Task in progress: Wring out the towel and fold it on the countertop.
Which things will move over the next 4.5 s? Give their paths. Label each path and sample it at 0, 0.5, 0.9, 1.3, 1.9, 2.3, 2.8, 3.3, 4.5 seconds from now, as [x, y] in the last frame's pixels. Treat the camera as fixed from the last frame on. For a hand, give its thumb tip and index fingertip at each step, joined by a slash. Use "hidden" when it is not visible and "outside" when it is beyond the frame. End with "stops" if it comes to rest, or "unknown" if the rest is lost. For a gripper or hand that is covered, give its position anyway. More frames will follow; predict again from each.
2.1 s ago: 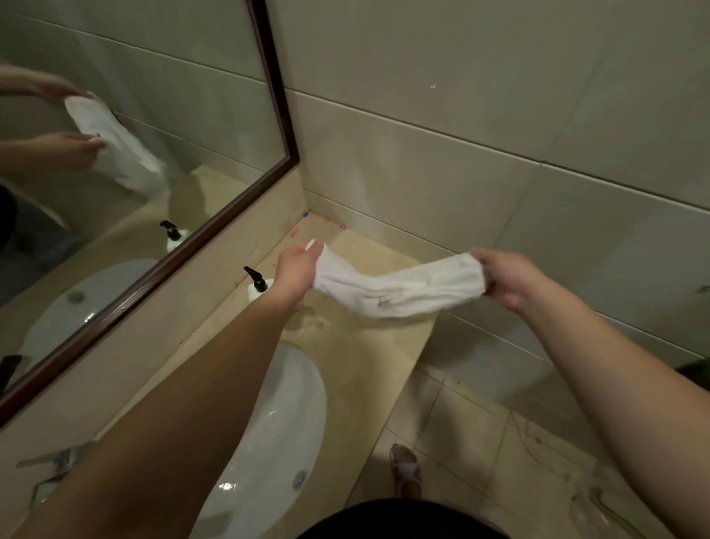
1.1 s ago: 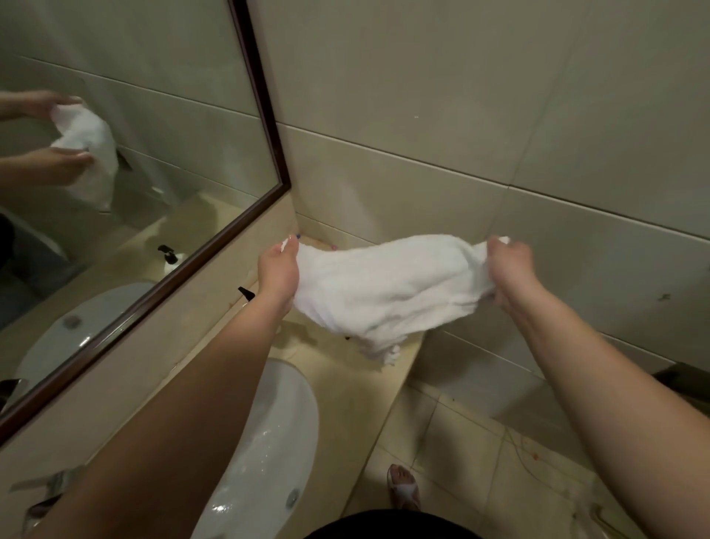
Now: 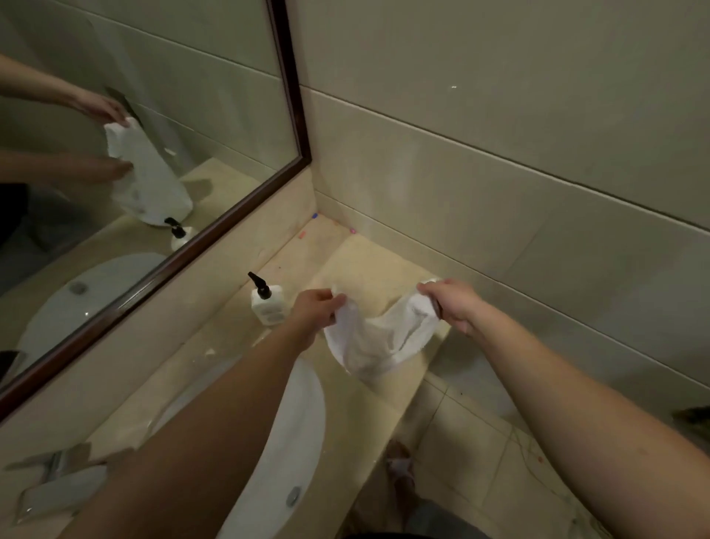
white towel with red flower logo: [379, 336] [367, 329] [366, 330] [366, 329] [353, 336] [352, 355] [359, 369] stops
left hand: [342, 297]/[345, 301] [339, 296]/[329, 298] [334, 330]/[333, 349] [348, 342]/[342, 346] [330, 314]/[332, 314] [329, 311]/[323, 313] [346, 393]/[331, 391] [332, 386]/[316, 389] [313, 344]/[313, 353]
right hand: [415, 290]/[425, 298] [390, 288]/[403, 285] [379, 325]/[393, 333] [392, 334]/[386, 332] [372, 310]/[372, 307] [365, 330]/[365, 330] [380, 384]/[380, 388] [385, 363]/[388, 382] [398, 320]/[400, 325]

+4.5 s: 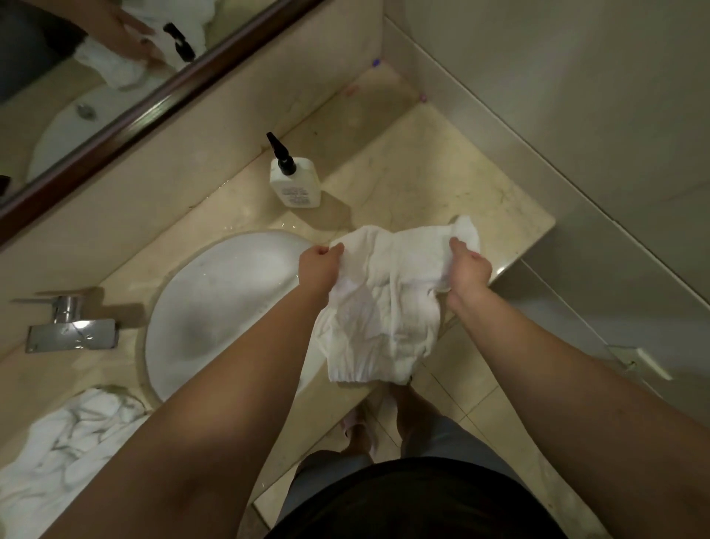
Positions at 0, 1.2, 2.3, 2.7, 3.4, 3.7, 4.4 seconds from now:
white towel with red flower logo: [388, 295] [560, 221] [627, 210] [643, 173] [648, 203] [650, 248] [692, 176]
left hand: [338, 246]/[335, 258] [320, 5]/outside [457, 20]/outside outside outside outside outside
right hand: [451, 243]/[452, 249] outside outside outside outside outside outside

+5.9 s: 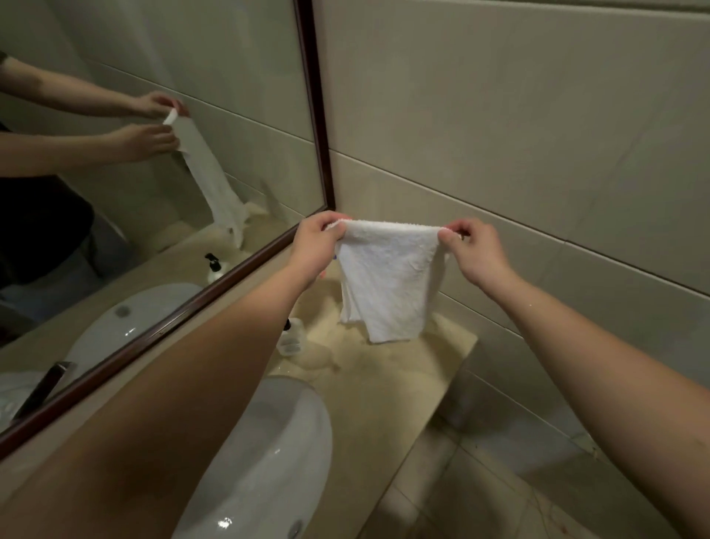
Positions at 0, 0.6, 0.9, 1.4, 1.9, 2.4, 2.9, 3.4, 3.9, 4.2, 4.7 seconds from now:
white towel with red flower logo: [390, 276] [371, 375] [370, 378] [378, 356] [380, 350] [377, 332] [370, 323] [368, 323] [356, 335] stops
left hand: [340, 228]/[351, 224] [326, 385]/[337, 382] [329, 393]/[332, 392] [346, 326]/[348, 327] [354, 324]/[347, 322] [342, 323]/[337, 329] [369, 331]/[359, 319] [366, 331]/[355, 318] [318, 376]/[307, 367] [231, 472]/[213, 457] outside
right hand: [441, 233]/[442, 234] [413, 399]/[415, 403] [411, 402]/[413, 407] [412, 334]/[410, 340] [409, 328]/[412, 331] [404, 315]/[406, 319] [374, 329]/[378, 310] [373, 329]/[374, 309] [340, 377]/[335, 353] [273, 433]/[267, 401] outside/[152, 514]

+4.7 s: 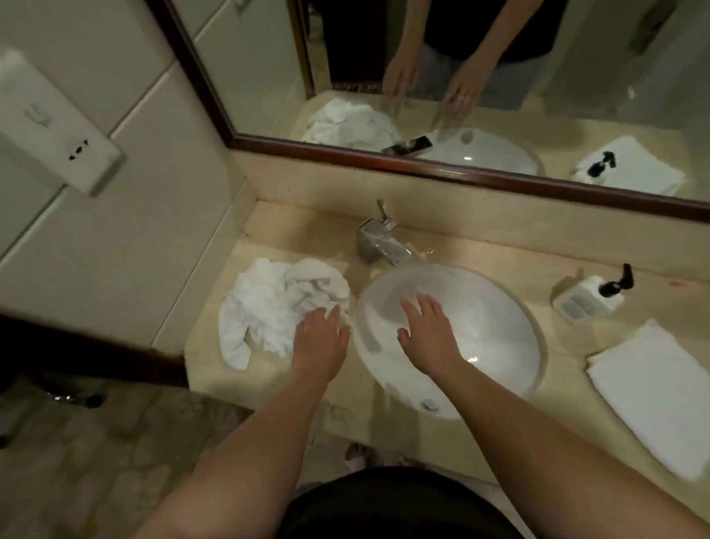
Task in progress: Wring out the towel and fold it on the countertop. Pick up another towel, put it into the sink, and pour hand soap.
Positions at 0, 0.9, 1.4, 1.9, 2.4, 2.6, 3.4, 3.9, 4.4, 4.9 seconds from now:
white towel with red flower logo: [283, 302] [296, 308] [301, 315] [285, 290] [322, 254] [393, 251] [512, 300] [446, 331] [432, 346] [426, 347]
left hand: [345, 323]/[335, 303] [273, 279]/[272, 271] [286, 273]/[281, 277] [240, 228]/[235, 242] [307, 180]/[294, 202] [402, 177]/[385, 202] [530, 237]/[503, 259] [441, 289]/[438, 293] [443, 291]/[432, 294] [439, 272]/[433, 264]
right hand: [403, 324]/[406, 296] [312, 274]/[324, 264] [313, 266]/[319, 267] [284, 214]/[283, 221] [371, 176]/[364, 184] [470, 185]/[462, 195] [606, 263]/[600, 279] [507, 303]/[500, 316] [500, 296]/[500, 303] [515, 282]/[519, 287]

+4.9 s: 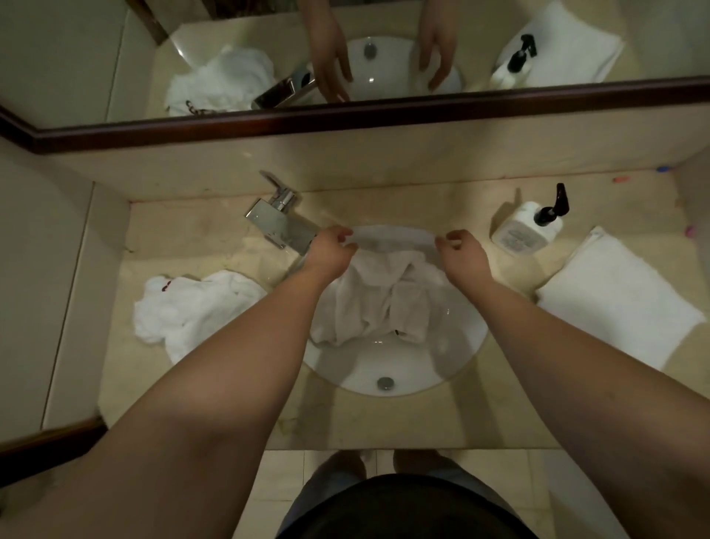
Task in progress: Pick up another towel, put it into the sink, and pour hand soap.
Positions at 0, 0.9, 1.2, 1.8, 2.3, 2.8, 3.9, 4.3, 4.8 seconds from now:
white soap bottle with black pump: [528, 228] [528, 228] [528, 228] [515, 231] [494, 260] [406, 312] [370, 329] [392, 315] [486, 251]
left hand: [355, 244]/[349, 233] [435, 268]/[432, 257] [492, 239]/[486, 228] [518, 227]/[522, 201] [506, 254]/[499, 229] [392, 294]/[392, 283] [349, 308]/[350, 297] [377, 295]/[377, 285] [489, 247]/[478, 224]
right hand: [440, 235]/[449, 236] [505, 285]/[514, 283] [566, 249]/[567, 252] [535, 234]/[550, 220] [520, 260]/[525, 247] [410, 300]/[437, 241] [357, 317]/[356, 263] [388, 304]/[397, 243] [507, 259]/[510, 236]

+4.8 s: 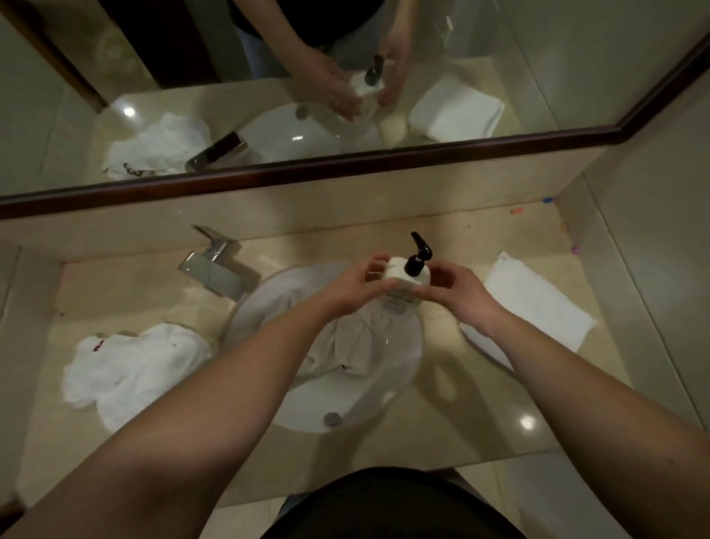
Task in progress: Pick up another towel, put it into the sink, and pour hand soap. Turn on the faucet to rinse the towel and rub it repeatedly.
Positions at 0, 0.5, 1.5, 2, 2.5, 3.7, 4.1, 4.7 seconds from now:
white towel with red flower logo: [342, 339] [342, 339] [342, 339] [342, 339] [342, 339] [342, 339] [342, 321] [335, 345]
white soap bottle with black pump: [404, 282] [430, 256] [434, 262] stops
left hand: [398, 279]/[391, 259] [421, 258]/[419, 237] [358, 305]/[342, 283] [253, 337]/[239, 319] [206, 328]/[197, 313] [238, 331]/[239, 319] [255, 351]/[254, 354] [256, 349]/[265, 347]
right hand: [413, 288]/[414, 268] [436, 267]/[444, 247] [399, 301]/[419, 293] [289, 305]/[301, 286] [217, 245]/[239, 248] [260, 276]/[272, 286] [262, 330]/[271, 329] [283, 324]/[285, 330]

